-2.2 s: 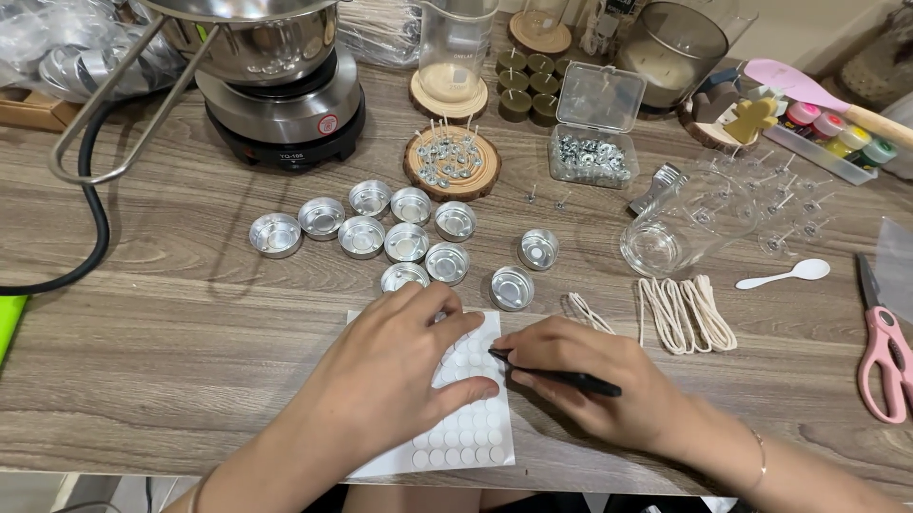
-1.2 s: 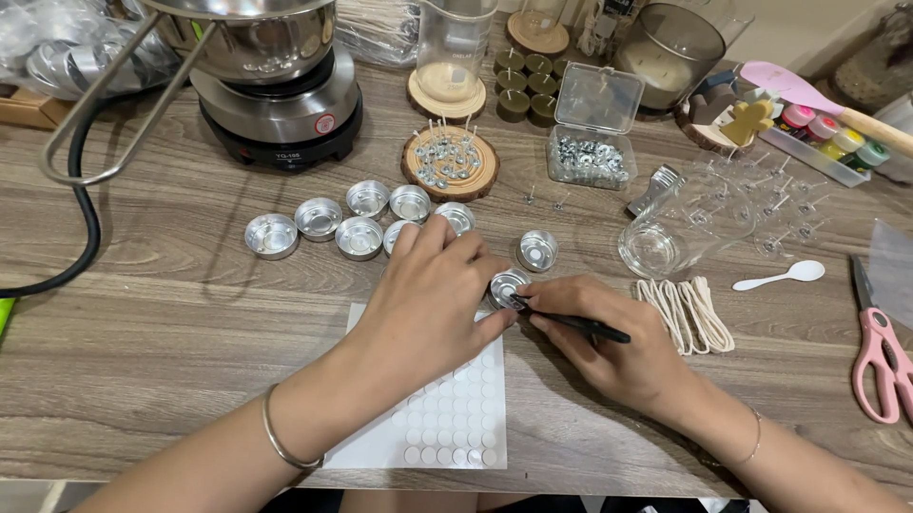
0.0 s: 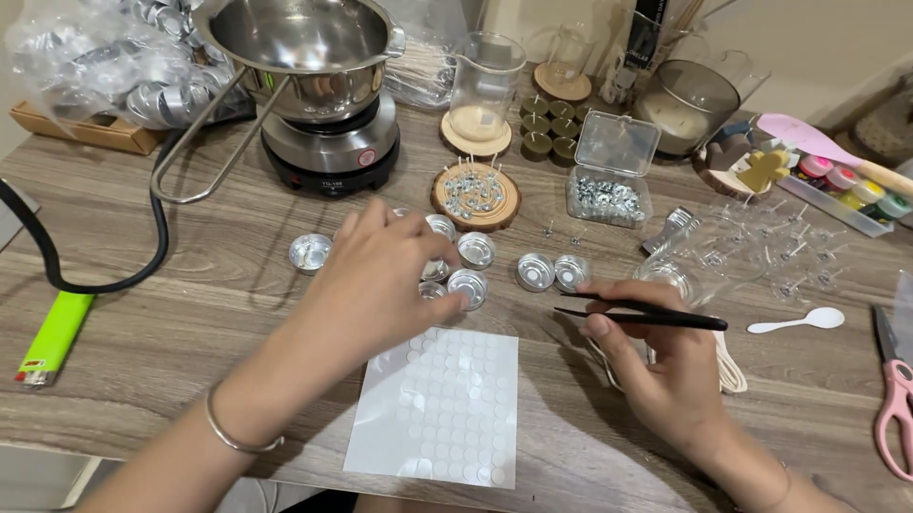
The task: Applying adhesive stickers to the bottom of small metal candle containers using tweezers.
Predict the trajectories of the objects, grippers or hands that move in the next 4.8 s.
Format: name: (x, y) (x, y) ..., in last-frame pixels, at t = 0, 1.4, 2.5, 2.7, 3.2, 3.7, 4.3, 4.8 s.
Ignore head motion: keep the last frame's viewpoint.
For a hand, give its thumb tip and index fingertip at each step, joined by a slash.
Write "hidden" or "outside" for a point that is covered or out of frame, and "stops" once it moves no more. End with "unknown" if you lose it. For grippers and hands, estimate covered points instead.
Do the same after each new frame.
black tweezers: (645, 313) (566, 407) (570, 411) (581, 400) (627, 342) (583, 347) (576, 339) (576, 330)
white sheet of adhesive dots: (435, 405) (449, 412) (451, 409) (457, 410) (462, 391) stops
small metal candle cup: (466, 289) (513, 323) (513, 323) (513, 323) (513, 323) (519, 306) stops
left hand: (459, 299)/(450, 260) (491, 421)/(492, 356) (492, 414)/(489, 353) (495, 418)/(491, 355) (500, 331)/(497, 278) (512, 343)/(507, 288) (516, 346)/(501, 292) (516, 341)/(502, 294)
right hand: (598, 325)/(608, 295) (532, 431)/(524, 405) (535, 424)/(529, 400) (542, 416)/(541, 394) (584, 331)/(594, 309) (547, 351)/(551, 323) (543, 340)/(541, 317) (544, 340)/(546, 319)

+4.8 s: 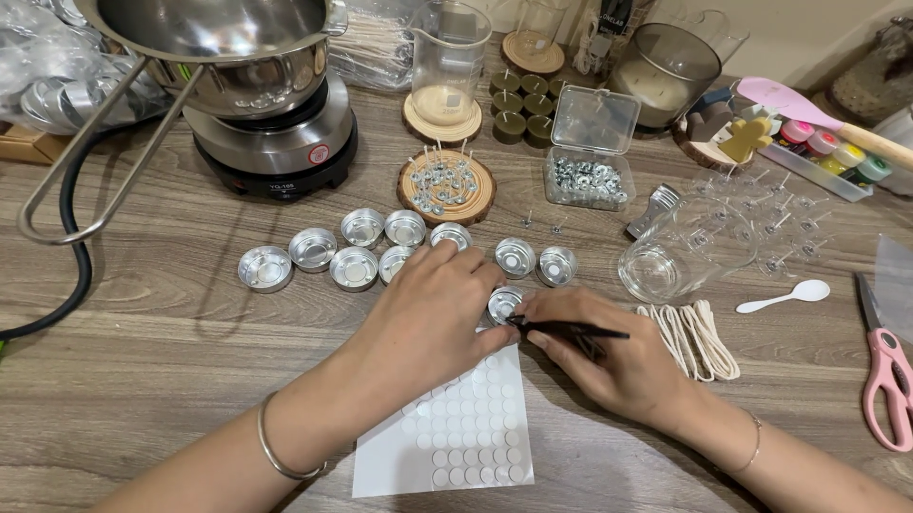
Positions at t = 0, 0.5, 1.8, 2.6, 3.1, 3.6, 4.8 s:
black tweezers: (571, 328) (629, 287) (592, 362) (553, 344) (569, 332) (529, 336) (531, 311)
white sheet of adhesive dots: (444, 415) (444, 415) (444, 415) (429, 402) (425, 402) (419, 406) (419, 406)
small metal candle cup: (506, 305) (524, 301) (543, 296) stops
small metal candle cup: (449, 238) (449, 238) (455, 253) (434, 295) (434, 295) (437, 288) (448, 298)
left hand: (505, 342)/(487, 290) (521, 336)/(509, 274) (446, 277)/(445, 267) (485, 413)/(465, 354) (480, 415)/(465, 357) (438, 320)/(426, 262) (449, 334)/(436, 274)
right hand: (536, 339)/(537, 317) (583, 295)/(586, 268) (551, 387)/(546, 346) (520, 365)/(518, 336) (536, 347)/(535, 323) (500, 346)/(494, 317) (489, 326)/(490, 298)

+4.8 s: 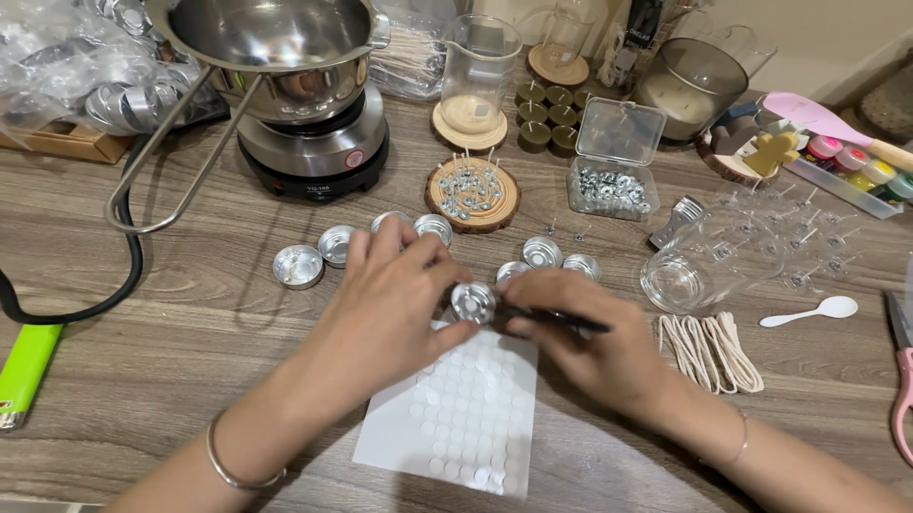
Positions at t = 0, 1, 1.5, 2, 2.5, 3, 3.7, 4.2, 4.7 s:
black tweezers: (553, 316) (573, 313) (555, 343) (542, 364) (574, 350) (574, 342) (547, 356) (546, 344) (547, 333)
small metal candle cup: (472, 302) (511, 253) stops
small metal candle cup: hidden (437, 272) (464, 289) (464, 289) (464, 289) (487, 309) (490, 315) stops
left hand: (471, 337)/(461, 279) (437, 304)/(434, 288) (475, 379)/(466, 325) (467, 385)/(466, 348) (473, 366)/(463, 309) (488, 341)/(486, 285) (487, 348)/(481, 265) (489, 347)/(483, 268) (492, 347)/(489, 300)
right hand: (512, 331)/(514, 303) (544, 337)/(537, 305) (529, 363)/(523, 333) (513, 382)/(509, 354) (532, 358)/(532, 330) (535, 344)/(541, 318) (515, 361)/(516, 335) (516, 351)/(519, 329) (518, 346)/(522, 319)

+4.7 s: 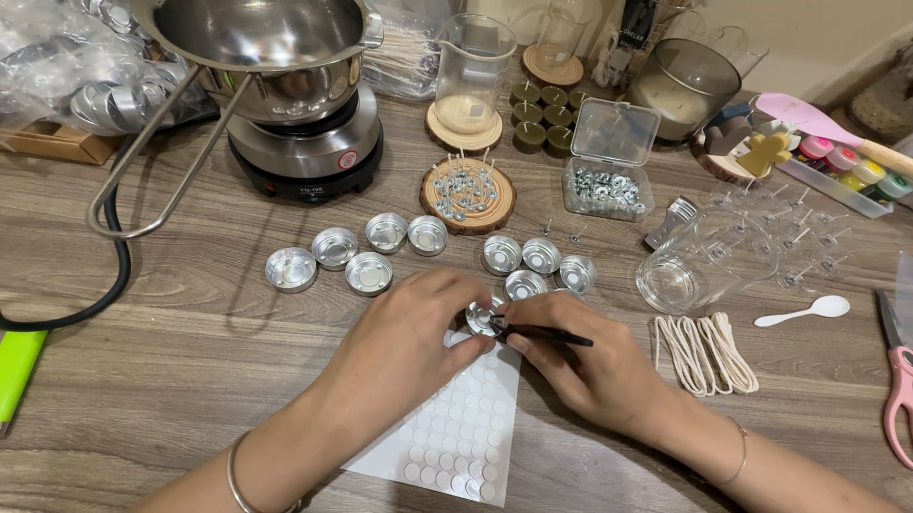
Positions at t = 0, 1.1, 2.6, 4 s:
black tweezers: (542, 332) (639, 284) (553, 367) (569, 370)
small metal candle cup: (485, 316) (482, 272) (489, 263) (489, 263)
small metal candle cup: (427, 235) (427, 235) (427, 235) (476, 323)
left hand: (487, 346)/(485, 300) (482, 300)/(465, 210) (475, 430)/(463, 352) (476, 363)/(472, 291)
right hand: (514, 345)/(517, 318) (599, 295)/(603, 264) (526, 389)/(518, 364) (528, 368)/(532, 341)

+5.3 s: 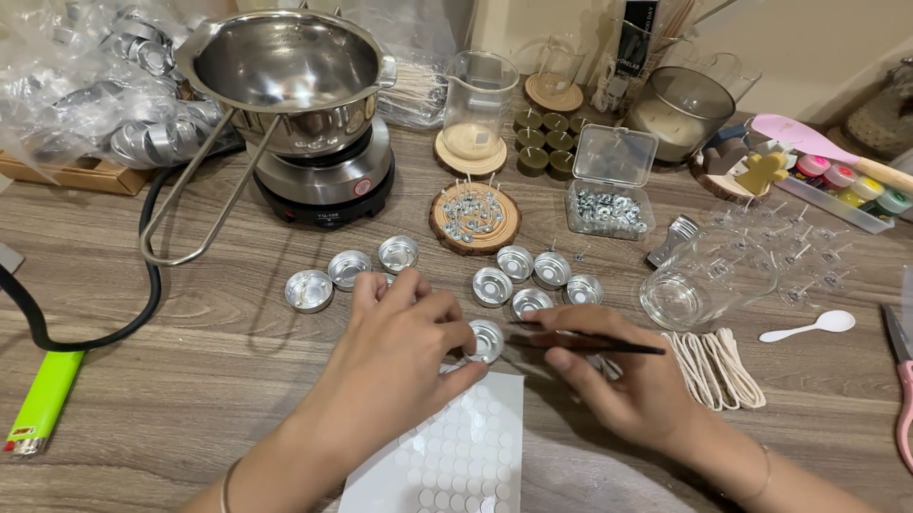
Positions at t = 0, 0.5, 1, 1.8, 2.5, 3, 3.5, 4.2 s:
black tweezers: (589, 341) (644, 311) (626, 322) (565, 388) (556, 442) (583, 372) (540, 368) (532, 343)
small metal candle cup: (482, 341) (453, 263) (448, 271) stops
small metal candle cup: (398, 254) (398, 254) (401, 244) (487, 334) (487, 334) (487, 334) (483, 325) (485, 326)
left hand: (481, 374)/(465, 349) (457, 306)/(451, 265) (418, 268)/(398, 223) (488, 449)/(476, 385) (483, 448)/(480, 377) (488, 399)/(480, 336) (479, 354)/(467, 303) (478, 358)/(468, 306)
right hand: (557, 356)/(553, 321) (600, 320)/(604, 286) (585, 336)/(588, 300) (537, 409)/(532, 389) (531, 459)/(521, 438) (544, 372)/(548, 354) (513, 377)/(508, 352) (509, 356)/(505, 333)

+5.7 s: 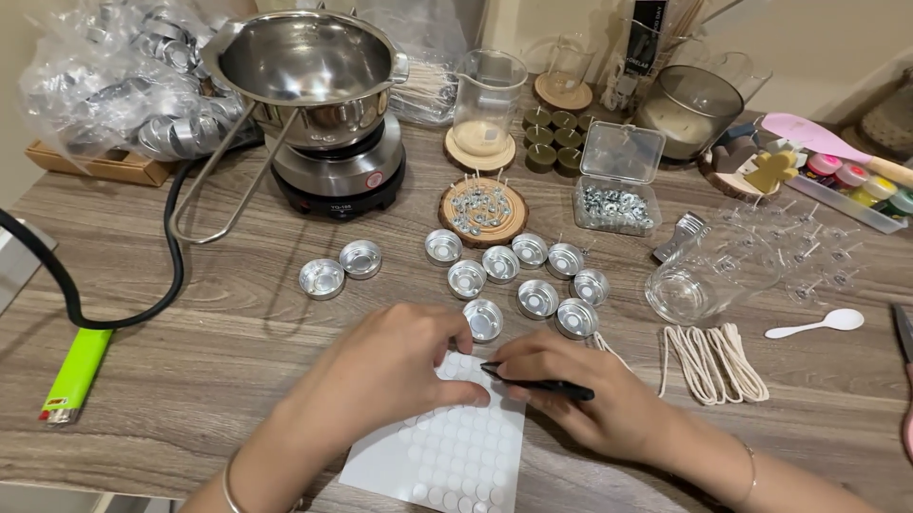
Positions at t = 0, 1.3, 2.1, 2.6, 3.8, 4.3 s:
black tweezers: (539, 382) (535, 354) (543, 335) (617, 299) (544, 412) (565, 364)
small metal candle cup: (482, 319) (480, 315) (487, 312) (512, 299) stops
small metal candle cup: (359, 258) (359, 258) (359, 258) (359, 258) (359, 258) (479, 324)
left hand: (479, 409)/(467, 349) (469, 343)/(461, 322) (470, 341)/(470, 321) (398, 267)/(383, 255) (479, 432)/(468, 373) (471, 367)/(457, 332)
right hand: (514, 400)/(506, 377) (505, 363)/(501, 337) (517, 350)/(512, 320) (586, 314)/(584, 279) (520, 428)/(512, 407) (530, 369)/(527, 346)

